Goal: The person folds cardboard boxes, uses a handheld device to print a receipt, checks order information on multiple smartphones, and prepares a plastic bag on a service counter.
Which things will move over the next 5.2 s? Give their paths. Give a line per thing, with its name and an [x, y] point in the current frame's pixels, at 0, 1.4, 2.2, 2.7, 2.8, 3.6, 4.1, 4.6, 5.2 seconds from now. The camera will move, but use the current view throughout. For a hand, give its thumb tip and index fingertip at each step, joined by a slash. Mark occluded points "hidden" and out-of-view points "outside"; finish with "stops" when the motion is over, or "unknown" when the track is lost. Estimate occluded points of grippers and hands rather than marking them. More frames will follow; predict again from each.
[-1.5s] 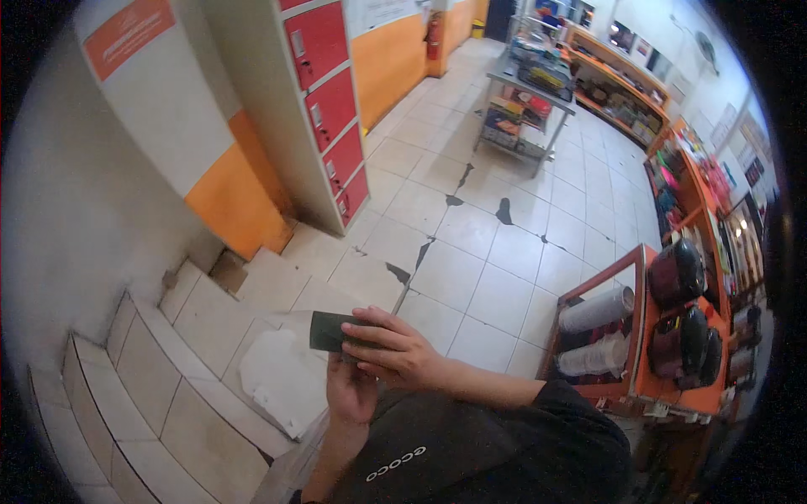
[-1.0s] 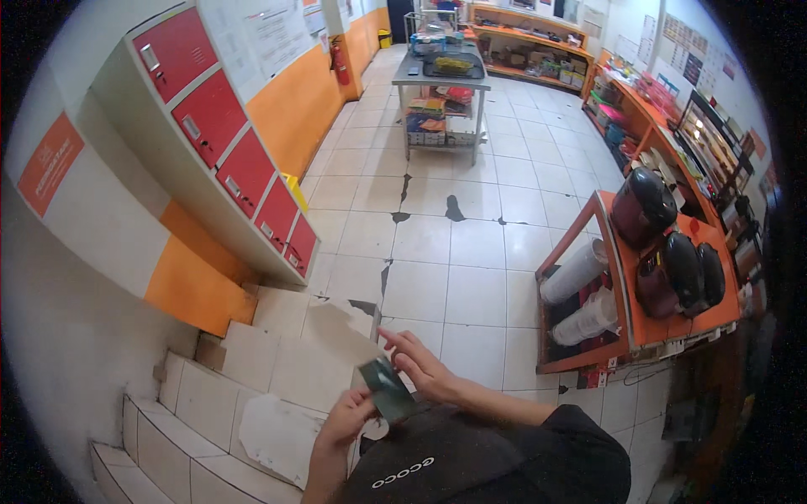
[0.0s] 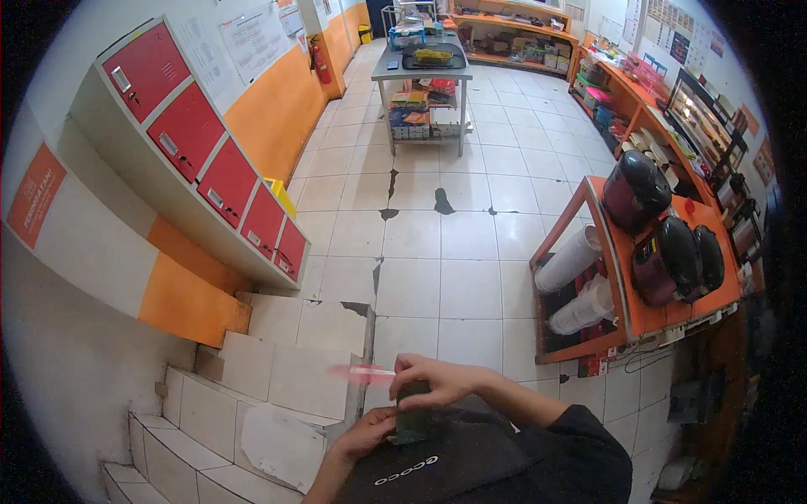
red and green cardboard food box: [403, 406] [387, 396] [387, 379] [364, 369] [357, 374] [329, 391] [287, 495] outside outside
left hand: [400, 415]/[413, 415] [375, 425]/[382, 428] [371, 399]/[381, 400] [364, 384]/[360, 362] [359, 383]/[352, 363] [301, 412]/[265, 398] outside outside outside
right hand: [406, 411]/[392, 401] [395, 413]/[386, 400] [390, 405]/[373, 381] [391, 405]/[394, 378] [386, 398]/[388, 373] [364, 391]/[356, 349] [300, 441]/[284, 435] [323, 430]/[325, 413] [326, 427]/[329, 423]

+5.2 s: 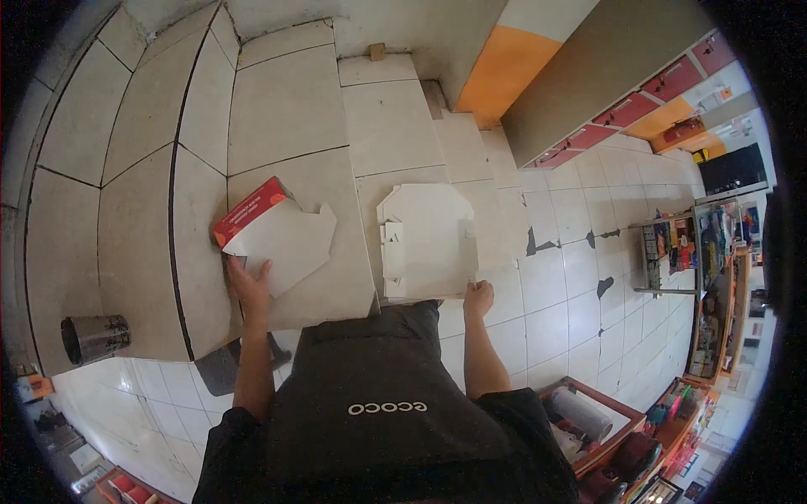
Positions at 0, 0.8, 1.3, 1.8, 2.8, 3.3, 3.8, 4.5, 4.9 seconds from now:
red and green cardboard food box: [275, 239] [300, 247] stops
red and green cardboard food box: [429, 242] [416, 222] [460, 255] [515, 324] [444, 380] [521, 359] [459, 343] [455, 353] [489, 358]
left hand: [266, 262]/[231, 252] [362, 252]/[371, 241] [434, 274]/[454, 270] [513, 332]/[523, 328] [448, 369]/[457, 371] [480, 343]/[505, 301] [423, 366]/[436, 367] [441, 364]/[431, 364] [480, 341]/[477, 345]
right hand: [469, 283]/[475, 284] [399, 309]/[397, 294] [418, 363]/[425, 325] [510, 360]/[539, 337] [475, 383]/[473, 374] [518, 408]/[529, 385] [460, 395]/[480, 374] [466, 383]/[481, 372] [463, 381]/[500, 363]

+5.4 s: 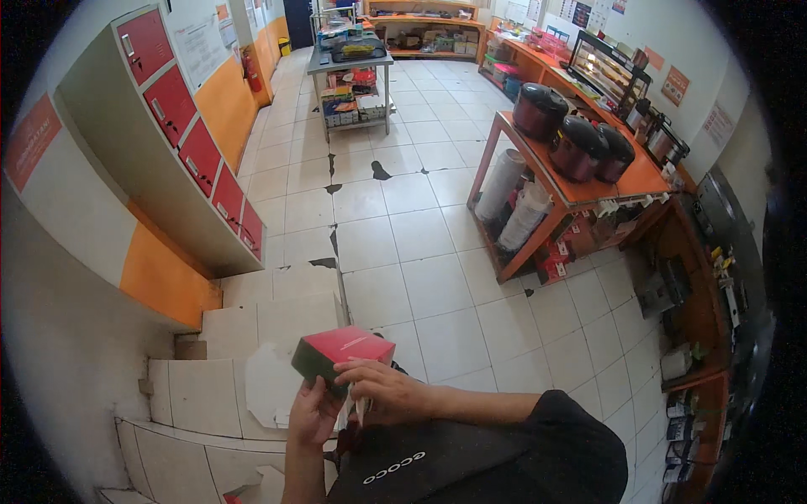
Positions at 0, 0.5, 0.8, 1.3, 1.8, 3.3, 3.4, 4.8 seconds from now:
red and green cardboard food box: [256, 489] [256, 489] [256, 489] [256, 489] [256, 489] [256, 489] [256, 489] outside
red and green cardboard food box: [340, 358] [319, 377] [316, 379] [331, 372] [314, 413] outside outside [294, 499]
left hand: [316, 376]/[323, 359] [317, 384]/[311, 365] [321, 386]/[316, 369] [333, 389]/[329, 370] [273, 441]/[250, 424] outside outside outside
right hand: [354, 418]/[356, 397] [354, 407]/[338, 381] [353, 406]/[340, 384] [357, 385]/[349, 342] [337, 380]/[312, 343] [281, 477]/[258, 476] stops

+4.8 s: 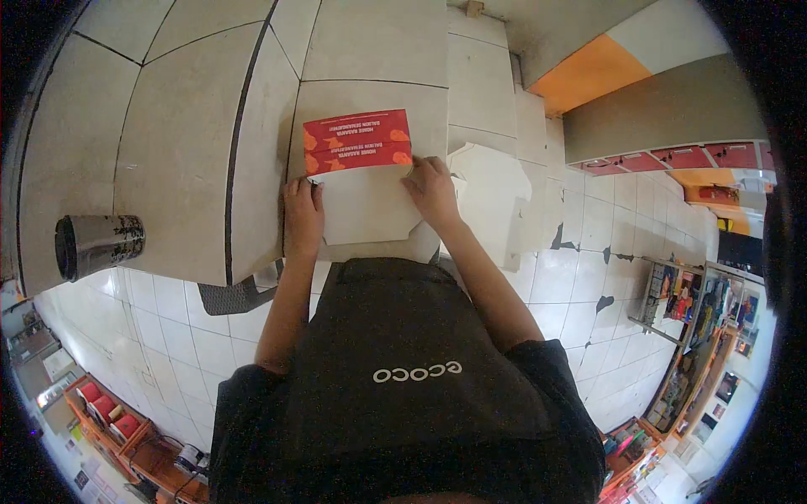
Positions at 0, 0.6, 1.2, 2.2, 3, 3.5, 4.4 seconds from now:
red and green cardboard food box: [356, 129] [361, 140] [362, 145] stops
left hand: [319, 186]/[309, 183] [316, 190]/[300, 174] [306, 186]/[306, 165] [310, 175]/[305, 167] [303, 176]/[312, 154] [308, 175]/[308, 156] [325, 181]/[318, 178]

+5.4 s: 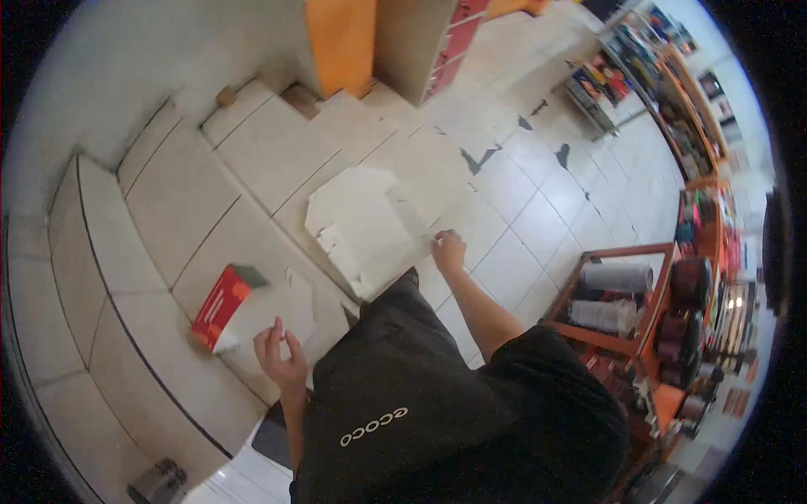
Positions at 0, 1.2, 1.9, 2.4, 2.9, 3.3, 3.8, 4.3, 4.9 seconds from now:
red and green cardboard food box: [368, 229] [414, 187] [539, 181] [555, 193] [549, 275] [544, 294] [584, 230] [597, 222] [557, 260]
left hand: [286, 331]/[276, 315] [374, 197]/[358, 189] [509, 193]/[521, 185] [540, 204]/[542, 193] [530, 268]/[529, 269] [533, 279]/[535, 277] [540, 218]/[529, 190] [580, 238]/[550, 176] [533, 283]/[538, 279]
right hand: [432, 244]/[439, 236] [420, 263]/[413, 247] [548, 236]/[564, 195] [561, 236]/[580, 207] [584, 256]/[571, 239] [567, 279]/[558, 268] [576, 273]/[592, 237] [626, 265]/[608, 237] [560, 283]/[559, 264]

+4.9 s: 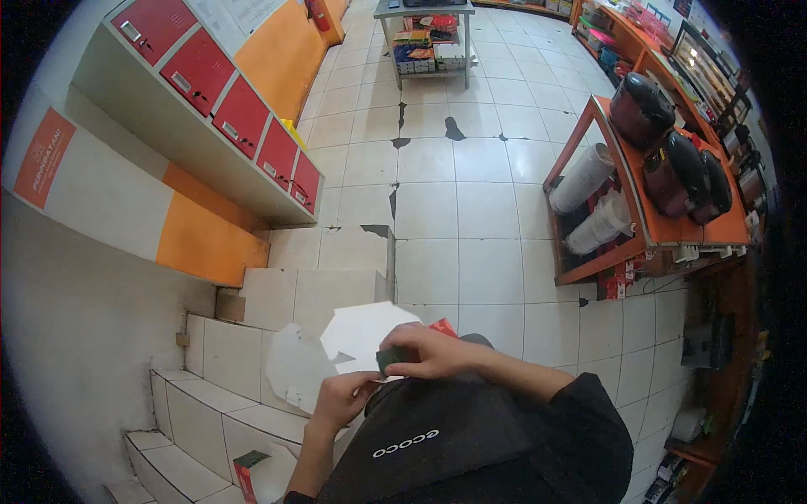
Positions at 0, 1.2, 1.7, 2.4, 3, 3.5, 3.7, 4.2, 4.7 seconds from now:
red and green cardboard food box: [385, 344] [364, 309] [356, 330] [342, 338] [415, 335] [381, 356] [379, 364] [380, 369] [388, 374]
left hand: [374, 381]/[378, 374] [345, 340]/[355, 333] [344, 341]/[342, 322] [355, 346]/[353, 331] [300, 354]/[282, 317] [319, 363]/[290, 320] [321, 366]/[295, 323] [334, 366]/[304, 324] [344, 372]/[318, 334]
right hand: [392, 367]/[386, 347] [380, 368]/[367, 344] [379, 373]/[373, 343] [372, 355]/[363, 339] [445, 264]/[430, 255] [425, 293]/[409, 277] [416, 307]/[410, 292] [408, 313]/[422, 306] [408, 314]/[392, 284]

